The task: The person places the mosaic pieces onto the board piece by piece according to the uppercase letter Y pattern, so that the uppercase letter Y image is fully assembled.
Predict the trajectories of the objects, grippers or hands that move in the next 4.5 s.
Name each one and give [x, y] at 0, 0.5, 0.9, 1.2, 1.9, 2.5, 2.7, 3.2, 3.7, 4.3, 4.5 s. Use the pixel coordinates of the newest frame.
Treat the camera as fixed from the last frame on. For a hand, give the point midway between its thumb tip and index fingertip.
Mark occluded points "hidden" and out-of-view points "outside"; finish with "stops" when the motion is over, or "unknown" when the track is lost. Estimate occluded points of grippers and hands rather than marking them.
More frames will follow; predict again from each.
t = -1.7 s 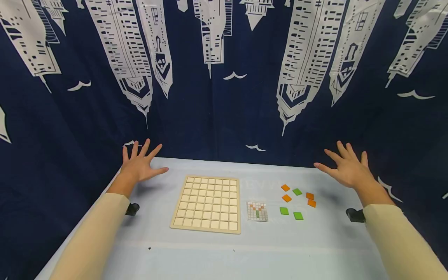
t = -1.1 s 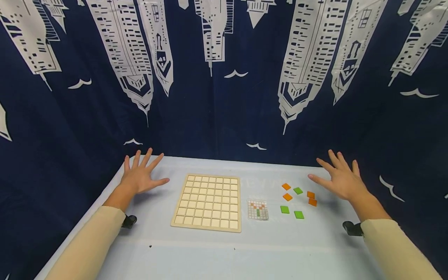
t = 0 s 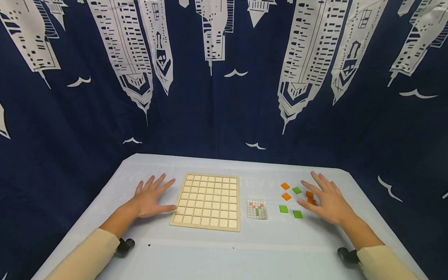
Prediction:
left hand: [181, 193] [181, 202] [182, 207] stops
right hand: [306, 191] [301, 196] [300, 199] [300, 202] [300, 216] stops

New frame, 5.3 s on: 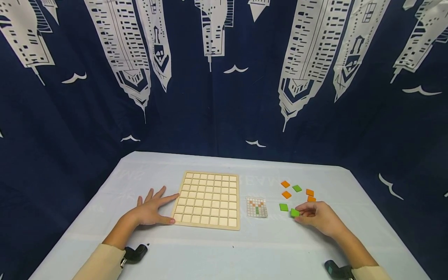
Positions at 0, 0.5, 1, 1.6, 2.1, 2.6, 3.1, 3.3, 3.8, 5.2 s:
green square mosaic tile: [295, 213] [291, 212] [281, 215] [269, 216] [260, 217] [252, 216] [244, 216] [241, 216] [233, 214] [217, 211]
right hand: [300, 216] [295, 214] [287, 217] [275, 220] [265, 220] [258, 221] [251, 220] [247, 220] [240, 218] [223, 214]

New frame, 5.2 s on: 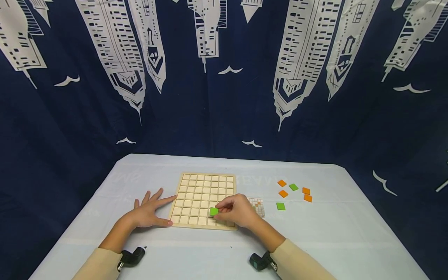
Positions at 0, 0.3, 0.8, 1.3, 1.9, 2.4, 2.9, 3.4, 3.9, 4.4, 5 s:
green square mosaic tile: [214, 212] [211, 211] [206, 210] [204, 210] stops
right hand: [220, 214] [217, 213] [212, 212] [209, 212] [209, 213] [209, 214] [210, 213] [219, 210] [229, 207] [241, 207] [260, 205]

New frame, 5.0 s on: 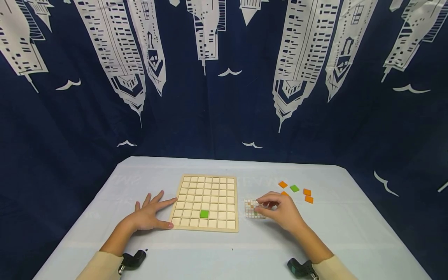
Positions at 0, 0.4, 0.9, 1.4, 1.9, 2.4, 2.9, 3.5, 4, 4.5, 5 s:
right hand: [261, 206] [272, 204] [281, 203] [286, 205] [286, 206] [285, 208] stops

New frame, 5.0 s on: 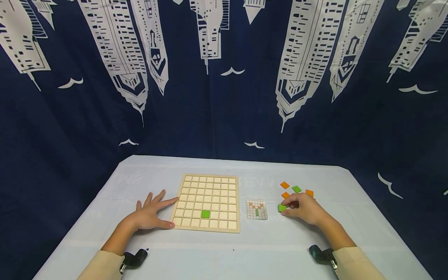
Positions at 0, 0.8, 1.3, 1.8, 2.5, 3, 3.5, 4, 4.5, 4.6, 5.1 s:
green square mosaic tile: [282, 208] [281, 207] [279, 206] [277, 205] [273, 206] [270, 207] [263, 209] [259, 210] [251, 213] [249, 213] [242, 215]
right hand: [286, 210] [285, 209] [284, 209] [283, 208] [278, 209] [274, 210] [267, 212] [263, 214] [255, 216] [254, 216] [247, 218]

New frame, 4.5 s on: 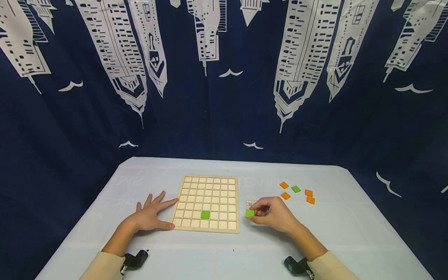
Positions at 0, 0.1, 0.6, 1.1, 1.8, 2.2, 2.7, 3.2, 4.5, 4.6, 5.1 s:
green square mosaic tile: [250, 213] [248, 213] [241, 215] [233, 214] [220, 210] [214, 207] [211, 206] [209, 204] stops
right hand: [255, 216] [253, 216] [246, 218] [237, 217] [224, 213] [219, 211] [216, 210] [214, 208] stops

